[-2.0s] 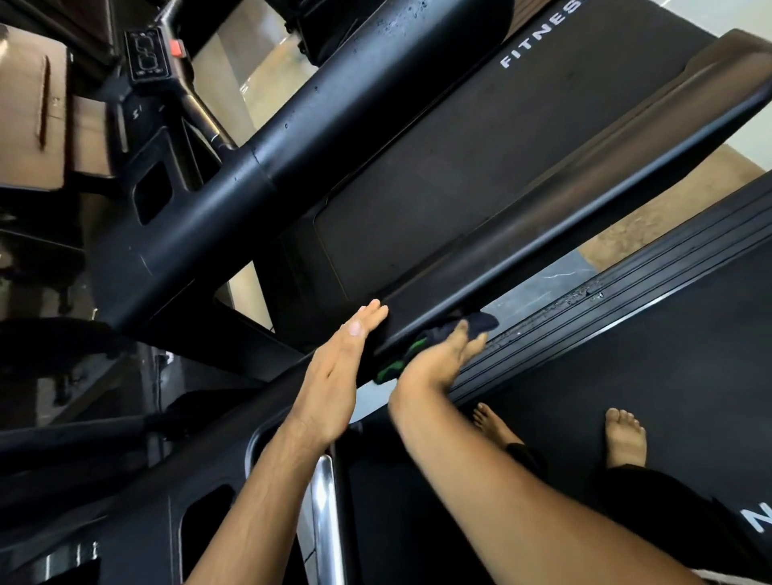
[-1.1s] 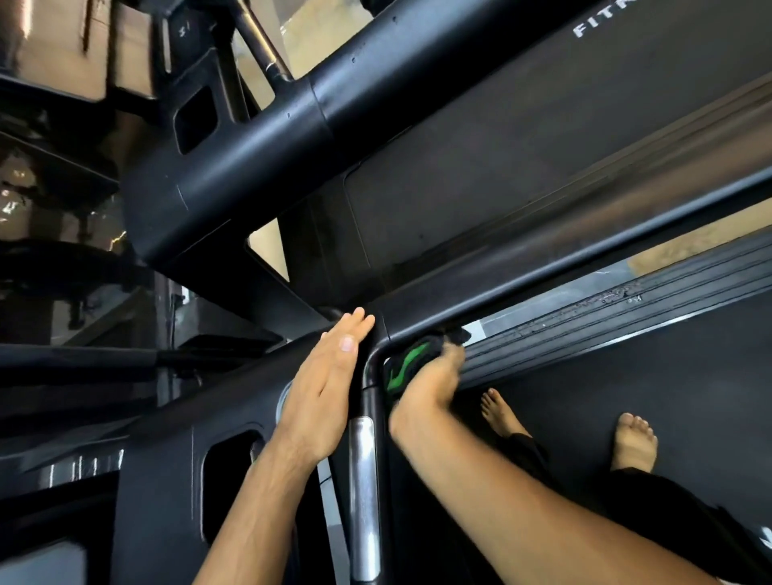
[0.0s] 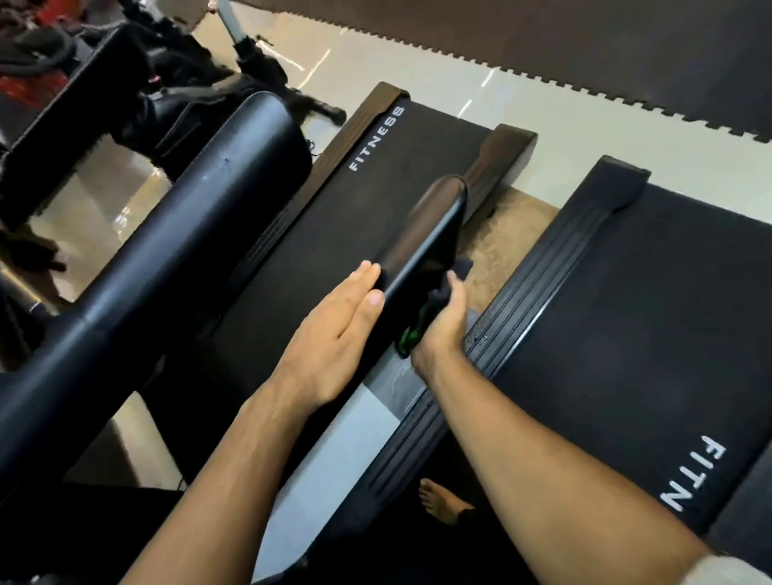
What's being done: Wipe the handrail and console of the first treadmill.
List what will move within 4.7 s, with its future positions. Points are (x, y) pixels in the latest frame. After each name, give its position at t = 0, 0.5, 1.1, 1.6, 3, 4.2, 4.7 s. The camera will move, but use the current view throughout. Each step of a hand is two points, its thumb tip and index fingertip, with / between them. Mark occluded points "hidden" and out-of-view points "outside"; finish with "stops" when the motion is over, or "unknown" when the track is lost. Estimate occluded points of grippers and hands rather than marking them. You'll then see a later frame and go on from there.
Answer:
dark navy cloth with green markings: (431, 309) (424, 333) (386, 378) (350, 439) (265, 548) outside outside
left hand: (376, 295)/(376, 268) (384, 300)/(384, 265) (335, 362)/(336, 321) (306, 401)/(306, 360) (200, 532)/(203, 481) outside outside
right hand: (427, 278)/(421, 288) (436, 296)/(444, 285) (398, 347)/(403, 336) (357, 394)/(361, 373) (282, 484)/(263, 483) outside outside

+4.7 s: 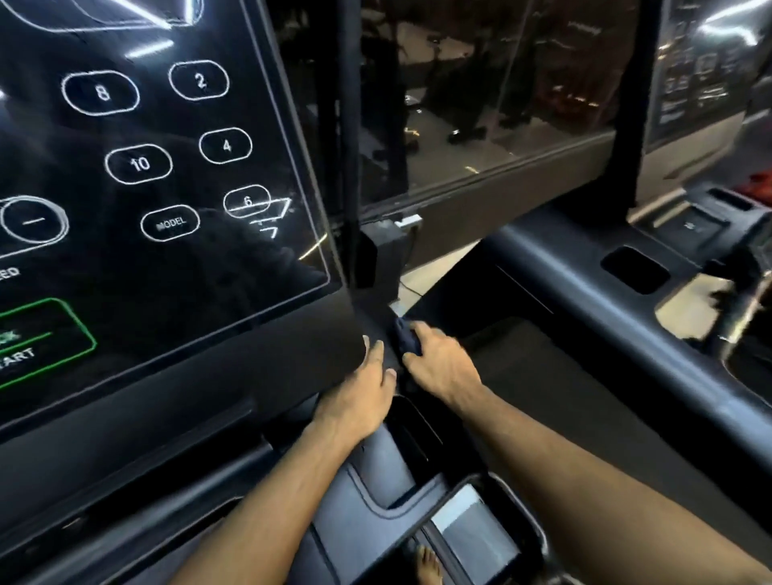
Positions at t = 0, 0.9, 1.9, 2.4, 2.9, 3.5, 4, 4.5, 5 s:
dark navy cloth with green markings: (407, 338) (380, 312) (418, 353) (430, 375) (461, 406) (498, 437) (493, 440) (529, 477) (550, 501)
left hand: (390, 366)/(375, 337) (388, 323)/(374, 298) (408, 355)/(395, 326) (427, 371)/(415, 341) (445, 391)/(432, 358) (474, 415)/(462, 380) (496, 431)/(483, 393) (527, 462)/(511, 423) (556, 483)/(533, 443)
right hand: (403, 356)/(405, 327) (376, 298)/(366, 284) (424, 334)/(412, 331) (434, 367)/(424, 353) (462, 382)/(460, 377) (495, 418)/(489, 420) (502, 429)/(486, 411) (529, 460)/(522, 457) (566, 481)/(550, 475)

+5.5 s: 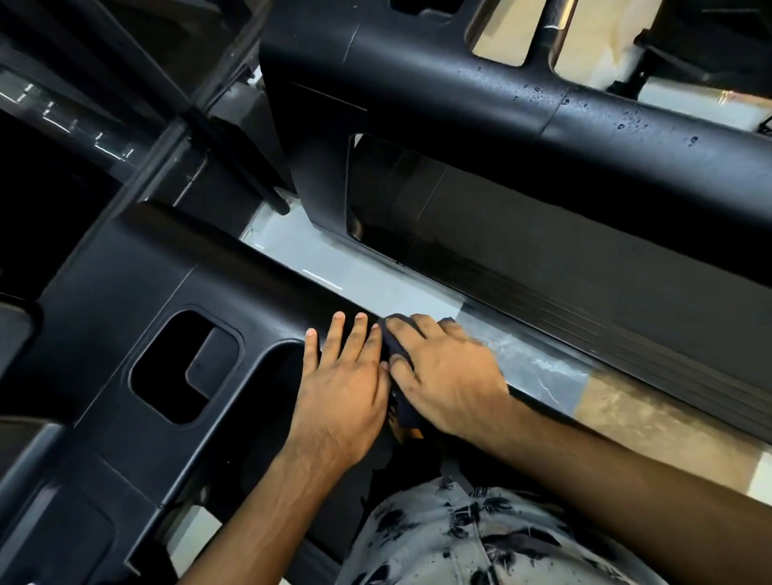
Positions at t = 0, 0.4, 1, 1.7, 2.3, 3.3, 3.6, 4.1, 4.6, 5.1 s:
dark navy cloth with green markings: (399, 356) (448, 365) (477, 390) (526, 411) (577, 436) (656, 490) (686, 512) (754, 531) outside outside
left hand: (384, 355)/(376, 314) (415, 371)/(402, 326) (442, 383)/(428, 339) (480, 412)/(467, 362) (531, 436)/(509, 384) (666, 495)/(611, 426) (716, 524)/(644, 444) (756, 545)/(687, 470) outside/(740, 493) outside
right hand: (400, 354)/(399, 335) (438, 356)/(438, 344) (474, 367)/(471, 354) (512, 392)/(518, 384) (572, 414)/(563, 402) (665, 474)/(633, 441) (714, 507)/(667, 459) (754, 509)/(729, 479) outside/(766, 506) outside

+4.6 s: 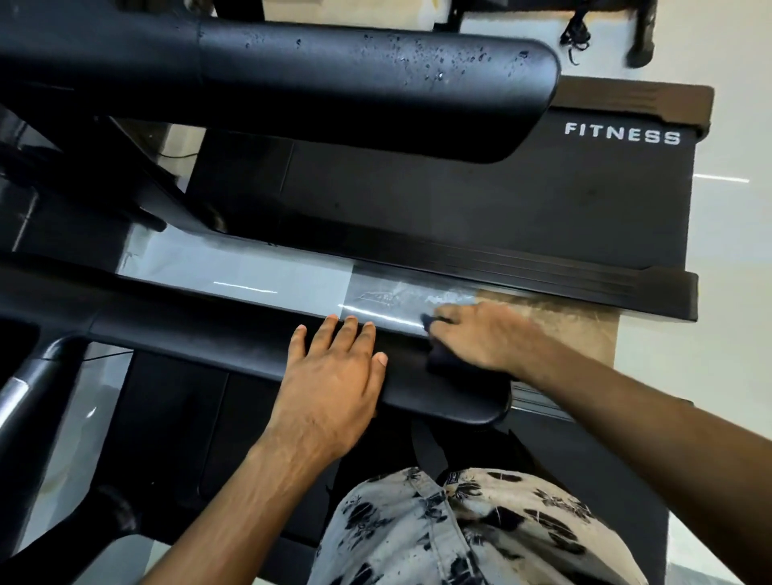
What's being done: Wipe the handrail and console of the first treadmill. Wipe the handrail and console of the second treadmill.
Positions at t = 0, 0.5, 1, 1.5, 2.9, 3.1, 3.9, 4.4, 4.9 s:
dark navy cloth with green markings: (442, 349) (514, 389) outside outside outside outside outside outside outside
left hand: (380, 349)/(371, 314) (439, 351)/(431, 329) (754, 487)/(766, 454) outside outside outside outside outside/(762, 58) outside
right hand: (429, 331)/(433, 324) (495, 351)/(497, 357) outside outside outside outside outside outside outside

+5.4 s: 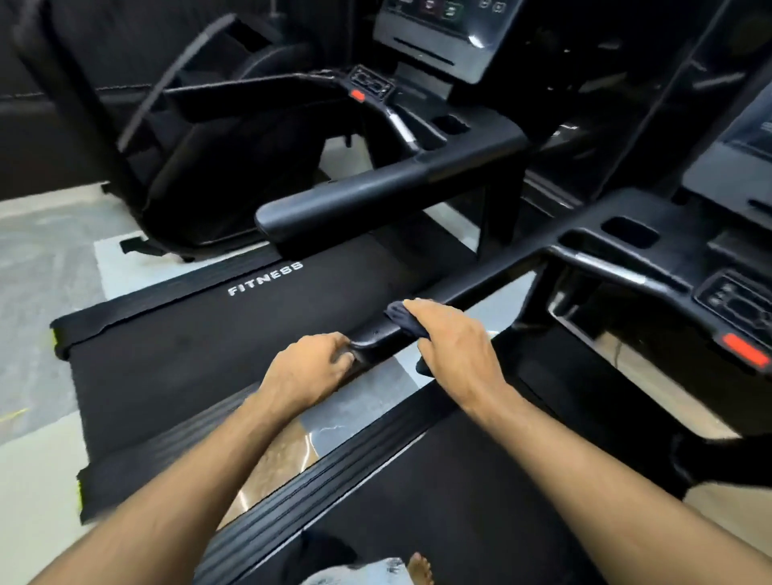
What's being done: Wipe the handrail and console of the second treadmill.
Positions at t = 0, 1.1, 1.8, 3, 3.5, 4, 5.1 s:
dark navy cloth with green markings: (411, 327) (394, 298) (390, 297) (438, 271) (439, 280) (438, 288) (480, 252)
left hand: (349, 352)/(353, 342) (353, 323)/(348, 321) (370, 315)/(359, 310) (407, 299)/(391, 289) (418, 291)/(402, 284) (438, 280)/(416, 280) (459, 266)/(441, 262)
right hand: (438, 347)/(410, 318) (370, 306)/(367, 301) (389, 313)/(376, 307) (429, 278)/(419, 256) (429, 268)/(426, 268) (439, 279)/(425, 280) (472, 247)/(466, 248)

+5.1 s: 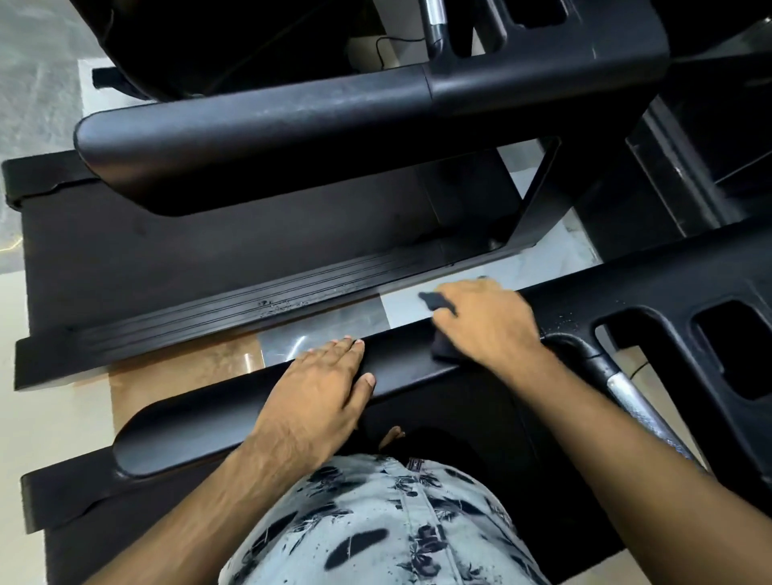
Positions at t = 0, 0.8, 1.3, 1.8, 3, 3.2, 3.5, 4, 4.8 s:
dark navy cloth with green markings: (451, 323) (431, 331) (485, 313) (552, 284) (605, 270) (559, 300) (578, 301) (613, 271) (657, 263)
left hand: (373, 371)/(364, 330) (416, 341)/(407, 307) (446, 333)/(437, 306) (480, 326)/(469, 292) (527, 312)/(512, 284) (537, 308)/(522, 279) (551, 304)/(538, 275) (574, 300)/(556, 272) (607, 287)/(585, 262)
right hand: (438, 313)/(436, 301) (450, 313)/(437, 295) (479, 335)/(472, 302) (537, 287)/(527, 270) (581, 290)/(577, 260) (579, 319)/(563, 282) (574, 315)/(559, 282) (581, 264)/(572, 256) (645, 264)/(633, 247)

